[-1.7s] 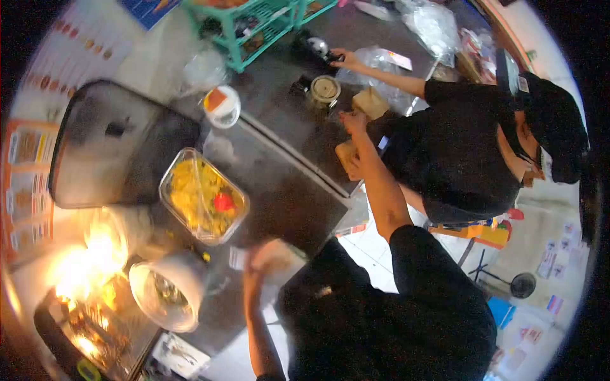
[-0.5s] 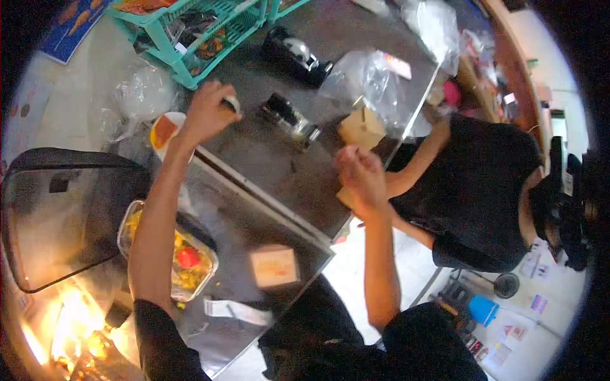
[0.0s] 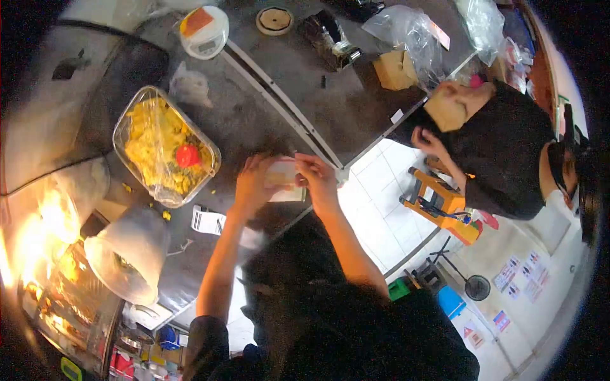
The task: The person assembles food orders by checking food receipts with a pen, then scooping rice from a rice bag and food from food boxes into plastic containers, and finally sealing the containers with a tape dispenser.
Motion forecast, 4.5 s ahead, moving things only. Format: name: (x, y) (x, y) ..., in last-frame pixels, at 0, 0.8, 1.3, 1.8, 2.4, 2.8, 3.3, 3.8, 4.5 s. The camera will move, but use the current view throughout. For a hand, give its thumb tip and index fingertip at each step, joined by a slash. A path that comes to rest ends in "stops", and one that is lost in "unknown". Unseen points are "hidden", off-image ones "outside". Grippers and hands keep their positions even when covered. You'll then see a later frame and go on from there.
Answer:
small orange and white food box: (284, 179) (283, 246) (282, 238) (278, 244) (267, 256) (273, 263) (355, 140) outside outside
left hand: (287, 188)/(280, 158) (292, 227)/(282, 219) (292, 229)/(283, 218) (290, 226)/(282, 223) (280, 231)/(266, 228) (276, 247)/(262, 238) (224, 249)/(213, 246) (230, 243)/(226, 240) (223, 292)/(221, 287)
right hand: (301, 164)/(296, 158) (283, 208)/(290, 201) (293, 202)/(299, 197) (289, 215)/(294, 214) (282, 231)/(288, 229) (293, 249)/(301, 231) (364, 141)/(365, 128) (253, 226)/(248, 214) (324, 170)/(332, 153)

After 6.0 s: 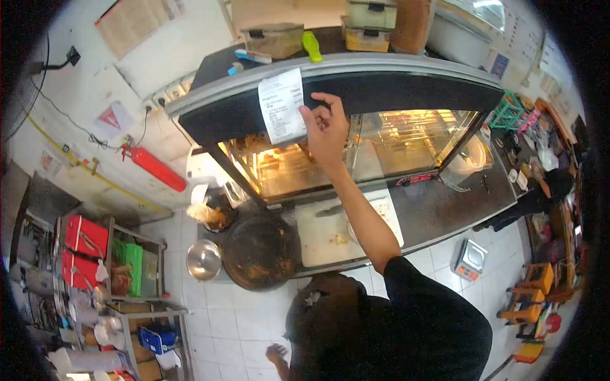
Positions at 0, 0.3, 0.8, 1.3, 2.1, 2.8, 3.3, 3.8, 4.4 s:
long printed receipt: (283, 107) (283, 104) (282, 109) (284, 128) stops
left hand: (274, 344)/(278, 347) (224, 220)/(222, 217) (277, 79)/(280, 80) (282, 71)/(277, 77) (281, 74)/(280, 76) (280, 74)/(279, 76) (279, 74)/(280, 75) (279, 74)/(279, 76) (263, 65)/(274, 73)
right hand: (304, 111)/(315, 99) (304, 108)/(313, 100) (286, 144)/(290, 129) (280, 173)/(278, 160) (291, 191)/(286, 183) (293, 191)/(288, 188) (295, 190)/(290, 188) (295, 188)/(290, 188) (295, 185)/(292, 183)

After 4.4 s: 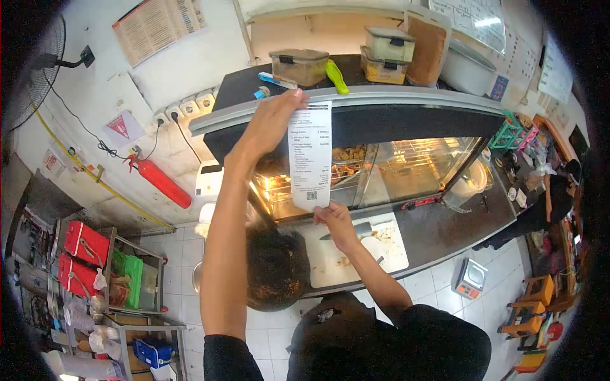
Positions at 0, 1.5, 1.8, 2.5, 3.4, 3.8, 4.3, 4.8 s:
blue and orange takeaway box: hidden outside outside outside hidden hidden (99, 361) (102, 291)
left hand: (298, 93)/(303, 101) outside outside outside outside outside outside (65, 284)/(66, 286)
right hand: (316, 209)/(312, 207) (120, 346)/(121, 347) outside outside unknown

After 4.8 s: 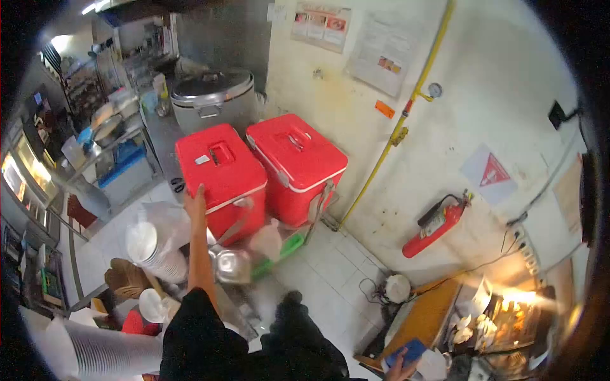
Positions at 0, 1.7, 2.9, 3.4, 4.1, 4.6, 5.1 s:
blue and orange takeaway box: (412, 359) outside hidden hidden hidden hidden hidden
left hand: (200, 187)/(193, 184) (491, 327)/(488, 323) unknown
right hand: (401, 353)/(415, 348) outside unknown

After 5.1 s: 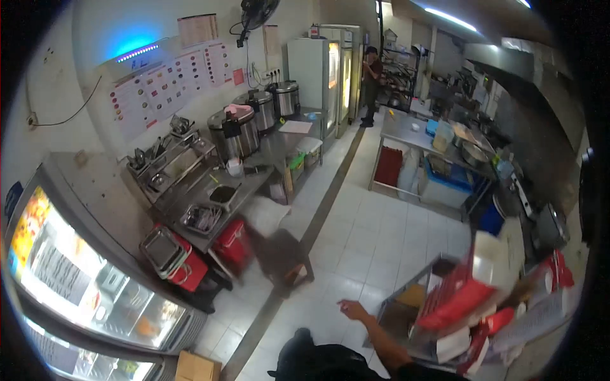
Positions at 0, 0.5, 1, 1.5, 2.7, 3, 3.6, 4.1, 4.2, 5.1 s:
blue plastic rice cup: (313, 117) (313, 117) (313, 117) (312, 116) (289, 111) (294, 111) (289, 103) stops
white rice paddle: hidden (310, 113) (310, 113) (310, 113) (282, 87) (286, 80) (288, 42) (285, 94) (284, 95) (274, 99)
steel rice cooker lid: (284, 87) (284, 87) (284, 87) (284, 87) (287, 94) (288, 91) (288, 70) stops
left hand: (268, 371)/(265, 369) (267, 186)/(264, 188) (308, 152)/(306, 152) (315, 117)/(310, 112) (287, 106)/(283, 109) (292, 105)/(288, 110) (288, 97)/(284, 101) (293, 99)/(291, 101) stops
right hand: (345, 305)/(342, 299) (373, 294)/(374, 298) (353, 146)/(352, 146) (318, 111)/(316, 109) (284, 85)/(283, 85) (289, 78)/(287, 79) (291, 43)/(290, 43) (288, 93)/(287, 93) (286, 95)/(285, 96) (279, 97)/(278, 98)

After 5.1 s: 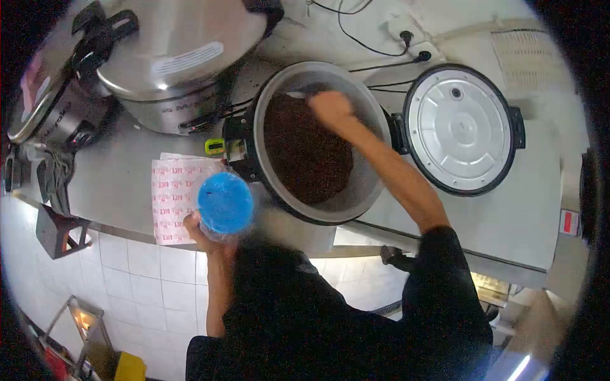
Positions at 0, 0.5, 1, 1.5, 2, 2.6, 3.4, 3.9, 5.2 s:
blue plastic rice cup: (226, 203) (220, 203) (223, 205) (219, 204) (221, 200) (198, 193) (203, 196) (208, 209) (208, 199)
white rice paddle: (298, 95) (328, 126) (313, 140) (297, 145) (308, 150) (339, 124) (339, 123) (331, 127) (302, 134)
left hand: (189, 212)/(213, 191) (188, 210)/(211, 193) (185, 210)/(205, 188) (188, 206)/(208, 184) (185, 205)/(211, 186) (166, 194)/(186, 182) (171, 189)/(193, 177) (176, 199)/(184, 188) (176, 190)/(193, 173)
right hand: (311, 111)/(314, 110) (349, 132)/(341, 123) (318, 141)/(320, 139) (303, 152)/(305, 147) (318, 149)/(321, 149) (355, 134)/(357, 138) (354, 139)/(355, 138) (340, 143)/(345, 143) (314, 138)/(318, 139)

